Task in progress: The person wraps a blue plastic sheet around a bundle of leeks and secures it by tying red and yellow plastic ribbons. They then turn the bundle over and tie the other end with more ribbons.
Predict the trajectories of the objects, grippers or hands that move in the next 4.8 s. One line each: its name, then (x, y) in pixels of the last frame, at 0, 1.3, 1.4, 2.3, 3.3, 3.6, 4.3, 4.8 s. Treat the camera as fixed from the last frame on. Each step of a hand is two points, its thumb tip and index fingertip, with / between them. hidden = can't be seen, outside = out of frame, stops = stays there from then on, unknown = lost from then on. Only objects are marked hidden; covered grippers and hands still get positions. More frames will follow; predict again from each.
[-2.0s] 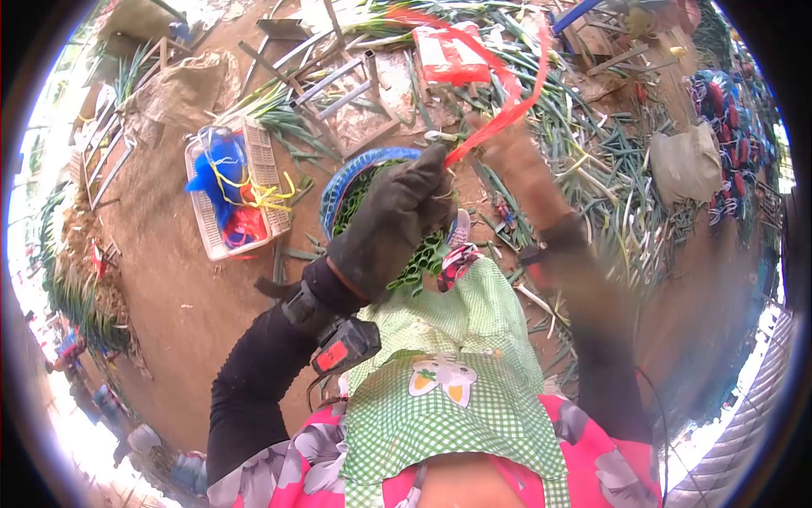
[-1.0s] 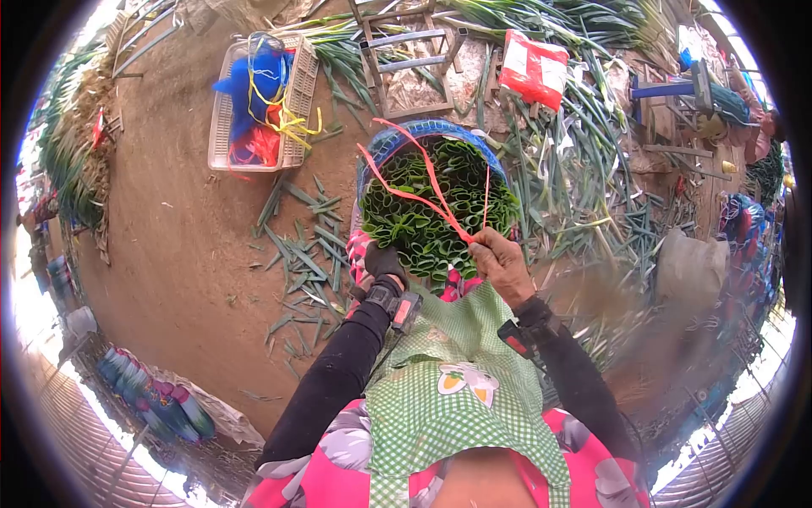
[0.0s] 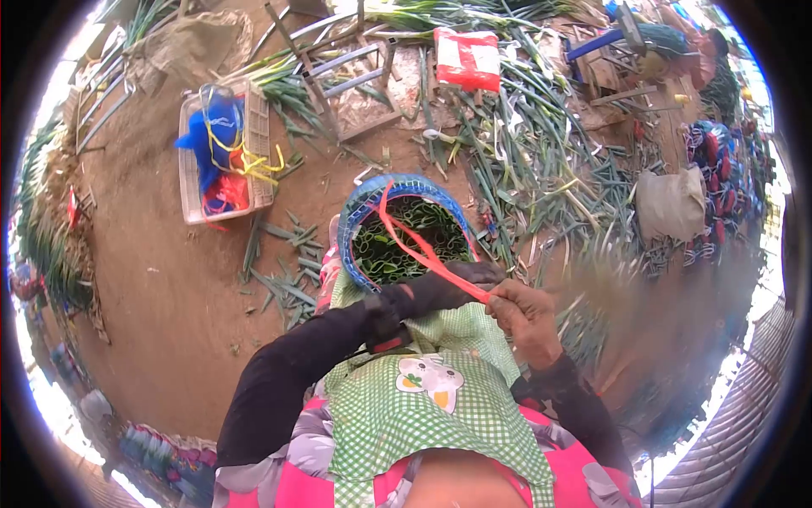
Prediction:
leek bundle in blue mesh bag: (406, 235) (335, 123) (336, 107) (362, 182) (356, 195) (363, 179) (383, 156) (396, 179)
red plastic ribbon: (438, 267) (274, 239) (266, 251) (326, 302) (336, 298) (360, 307) (434, 334) (443, 357)
left hand: (492, 294)/(499, 280) (266, 263)/(268, 274) (260, 274)/(261, 280) (350, 243)/(351, 243) (350, 248)/(350, 246) (348, 250)/(348, 248) (351, 248)/(351, 244) (345, 253)/(352, 254)
right hand: (494, 302)/(491, 310) (408, 178)/(406, 167) (409, 181)/(406, 168) (404, 205)/(401, 205) (409, 211)/(413, 209) (412, 211)/(415, 208) (413, 209)/(418, 206) (420, 222)/(415, 218)

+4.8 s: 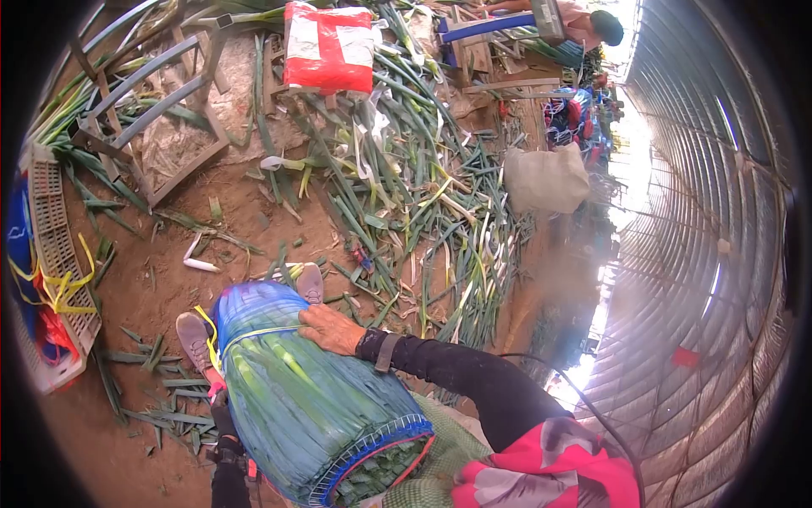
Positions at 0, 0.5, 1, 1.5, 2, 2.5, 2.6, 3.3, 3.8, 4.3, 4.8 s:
leek bundle in blue mesh bag: (315, 396) (316, 404) (372, 446) (358, 384) (370, 373) (377, 378) (373, 376) (361, 354) (356, 354) (360, 381) (356, 370)
red plastic ribbon: (412, 467) (406, 460) outside (342, 442) (359, 451) (372, 454) (376, 454) (359, 451) (347, 450) (392, 460) (376, 454)
yellow plastic ribbon: (213, 343) (221, 373) (269, 442) (275, 276) stops
left hand: (223, 392)/(232, 390) (242, 436)/(247, 441) outside (288, 350)/(242, 347) (305, 362)/(254, 358) (318, 365)/(267, 363) (318, 364)/(265, 363) (318, 355)/(269, 353) (259, 353)/(220, 345) (332, 372)/(282, 371) (303, 360)/(258, 359)
right hand: (311, 338)/(300, 329) (314, 339)/(317, 334) (446, 421)/(435, 411) (416, 365)/(412, 357) (416, 353)/(421, 341) (418, 353)/(420, 352) (408, 351)/(411, 350) (398, 352)/(397, 345) (413, 354)/(415, 352) (387, 317)/(380, 307) (398, 302)/(387, 290)

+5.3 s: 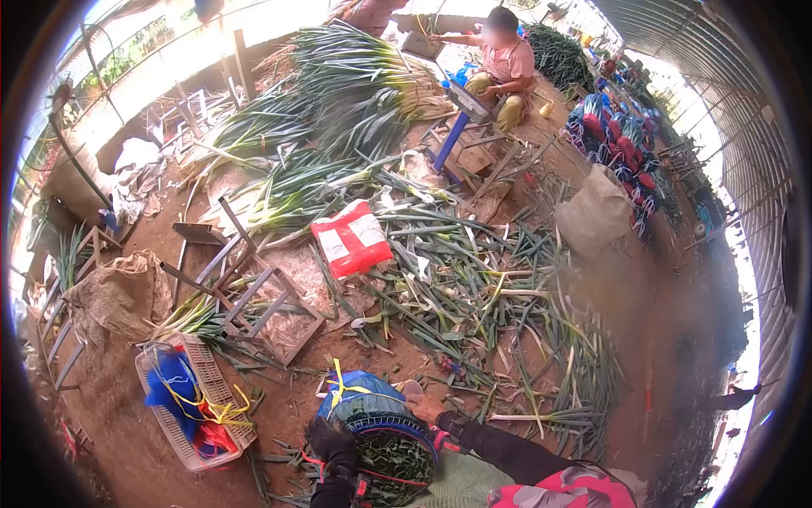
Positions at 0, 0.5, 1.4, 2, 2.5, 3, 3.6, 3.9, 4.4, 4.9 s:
leek bundle in blue mesh bag: (378, 429) (383, 449) (385, 430) (384, 434) (386, 436) (379, 429) (370, 433) (365, 445) (359, 438) (361, 438)
red plastic ribbon: (391, 478) (366, 468) (321, 447) (327, 451) (340, 458) stops
yellow plastic ribbon: (339, 390) (339, 390) (378, 387) (362, 396) (370, 376) (374, 356) (358, 392) (425, 445) (416, 422) (383, 437)
left hand: (337, 421)/(323, 421) (355, 462)/(344, 463) (370, 415)/(367, 417) (371, 413)/(362, 412) (327, 454)/(324, 442) (338, 451)/(336, 446) (333, 464)/(338, 461) (352, 477)/(351, 483) (304, 439)/(303, 430) (329, 468)/(325, 461)
right hand: (405, 408)/(404, 403) (434, 471)/(436, 469) (383, 390)/(389, 382) (377, 394)/(379, 392) (378, 379)/(376, 375) (386, 365)/(381, 362) (373, 381)/(372, 386) (450, 436)/(449, 435) (433, 425)/(427, 424) (393, 434)/(391, 442)

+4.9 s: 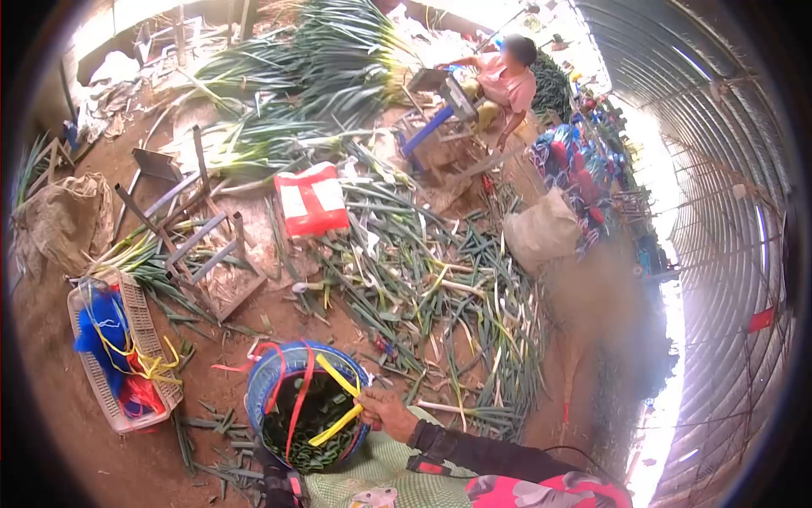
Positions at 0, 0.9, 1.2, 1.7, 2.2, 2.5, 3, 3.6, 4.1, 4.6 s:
leek bundle in blue mesh bag: (304, 406) (308, 402) (308, 402) (325, 417) (324, 416) (322, 415) (319, 429) (312, 430) (316, 462) (313, 458)
yellow plastic ribbon: (351, 400) (348, 404) (351, 402) (417, 415) (382, 434) (378, 435) (413, 448) (408, 472) (448, 472) (295, 355)
left hand: (271, 437)/(265, 429) (282, 432)/(276, 426) (282, 439)/(277, 433) (332, 488)/(331, 481) (278, 404)/(260, 393) (294, 410)/(270, 397) (298, 452)/(285, 454) (399, 452)/(406, 441) (418, 486)/(417, 471) (275, 391)/(292, 389)
right hand: (359, 398)/(357, 407) (357, 407)/(357, 415) (360, 407)/(359, 415) (423, 415)/(423, 426) (395, 436)/(396, 443) (392, 441)/(391, 443) (421, 444)/(420, 455) (419, 475)/(417, 479) (471, 483)/(464, 487) (328, 410)/(325, 409)

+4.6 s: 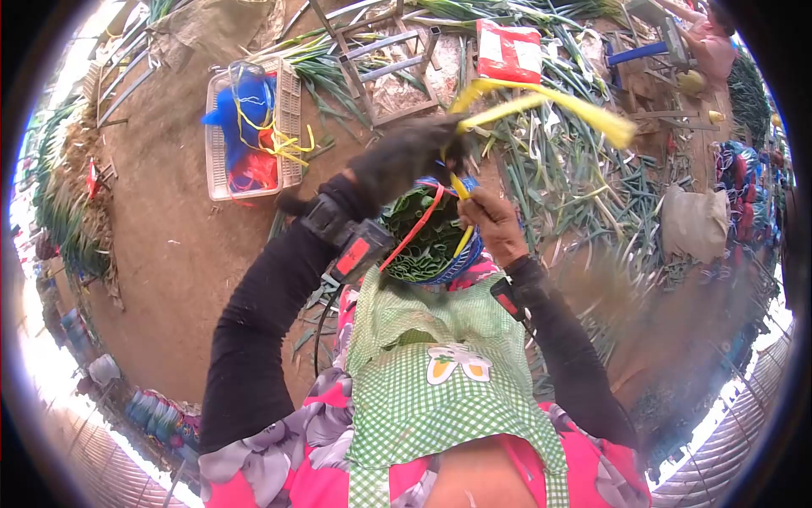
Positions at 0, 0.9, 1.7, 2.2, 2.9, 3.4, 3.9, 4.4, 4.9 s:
leek bundle in blue mesh bag: (429, 235) (420, 204) (427, 215) (424, 229) (419, 239) (406, 223) (446, 180) (450, 203) (445, 214)
red plastic ribbon: (416, 225) (416, 225) (416, 225) (416, 225) (416, 225) (416, 225) (440, 205) (440, 199) (432, 187)
yellow plastic ribbon: (476, 121) (450, 186) (464, 196) (515, 269) (497, 303) (511, 213) (532, 180) (545, 182) (543, 196)
left hand: (445, 129)/(463, 140) (376, 216)/(372, 219) (375, 231)/(373, 228) (402, 254)/(400, 258) (487, 315)/(498, 307) (394, 242)/(394, 255) (423, 218)/(420, 223) (434, 221)/(433, 209) (437, 217)/(431, 204)
right hand: (467, 204)/(464, 203) (457, 201)/(453, 210) (466, 208)/(460, 215) (522, 268)/(514, 276) (507, 302)/(500, 312) (528, 210)/(506, 226) (547, 180)/(530, 204) (559, 184)/(542, 204) (558, 199)/(541, 219)

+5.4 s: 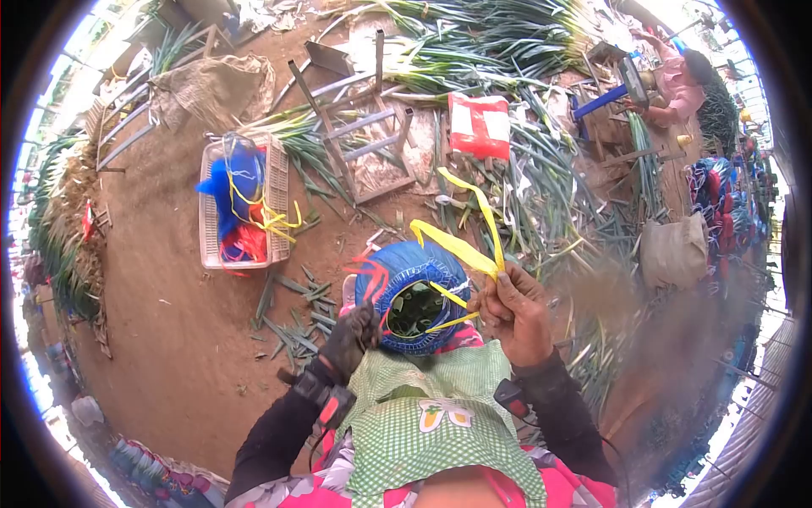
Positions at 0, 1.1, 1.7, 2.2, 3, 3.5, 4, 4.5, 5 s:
leek bundle in blue mesh bag: (411, 295) (412, 291) (419, 298) (419, 294) (414, 285) (409, 290) (399, 282) (415, 266) (415, 274)
red plastic ribbon: (372, 282) (426, 285) (429, 297) (428, 278) (432, 227) (454, 272) (476, 232) (442, 188) (387, 208)
yellow plastic ribbon: (492, 268) (365, 260) (403, 268) (406, 256) (398, 257) (371, 299) (348, 304) (406, 258) (425, 275)
left hand: (370, 307)/(371, 326) (386, 268)/(391, 273) (406, 268)/(411, 255) (406, 258)/(409, 249) (405, 259)/(413, 261) (369, 302)/(383, 306) (340, 309)/(349, 317) (420, 283)/(406, 273) (395, 263)/(397, 270)
right hand: (505, 273)/(493, 287) (452, 322)/(445, 315) (420, 270)/(408, 260) (416, 259)/(404, 256) (445, 259)/(438, 254) (479, 260)/(475, 267) (507, 255)/(502, 262) (463, 202)/(457, 209) (444, 291)/(438, 280)

